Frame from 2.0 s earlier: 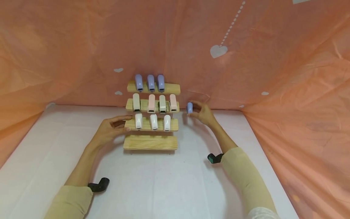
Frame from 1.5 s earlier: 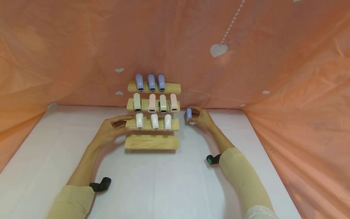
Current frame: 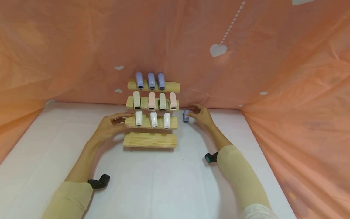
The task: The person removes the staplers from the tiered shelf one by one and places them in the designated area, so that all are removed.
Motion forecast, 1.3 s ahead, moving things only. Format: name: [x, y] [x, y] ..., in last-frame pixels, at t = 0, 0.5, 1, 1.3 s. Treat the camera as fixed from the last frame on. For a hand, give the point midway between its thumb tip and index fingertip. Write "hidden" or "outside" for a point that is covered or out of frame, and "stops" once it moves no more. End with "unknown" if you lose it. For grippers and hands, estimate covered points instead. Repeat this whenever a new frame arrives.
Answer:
right hand: [185, 109] [187, 97] [183, 87] [175, 83]

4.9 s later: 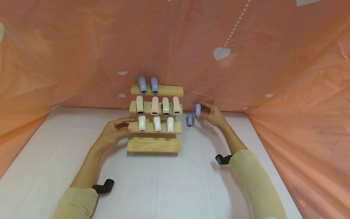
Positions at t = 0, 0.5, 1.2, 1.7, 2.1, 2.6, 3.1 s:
purple mini stapler: [197, 110] [197, 117] [195, 120] stops
right hand: [196, 110] [195, 117] [193, 120] [195, 111] [193, 104] [187, 94] [173, 85]

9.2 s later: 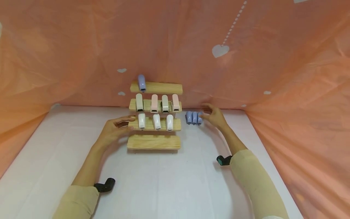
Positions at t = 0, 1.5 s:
right hand: [198, 110] [163, 83]

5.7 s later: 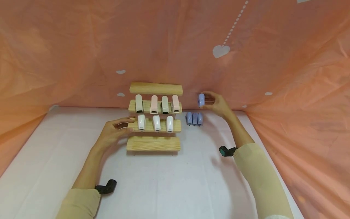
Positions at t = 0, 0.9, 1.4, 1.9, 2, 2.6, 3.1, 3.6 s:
purple mini stapler: [201, 100] [206, 113] [206, 119] [205, 121] [205, 121] [205, 121] [205, 121] hidden
right hand: [199, 101] [205, 114] [203, 119] [202, 116] [202, 113] [193, 108] [182, 105] [175, 104]

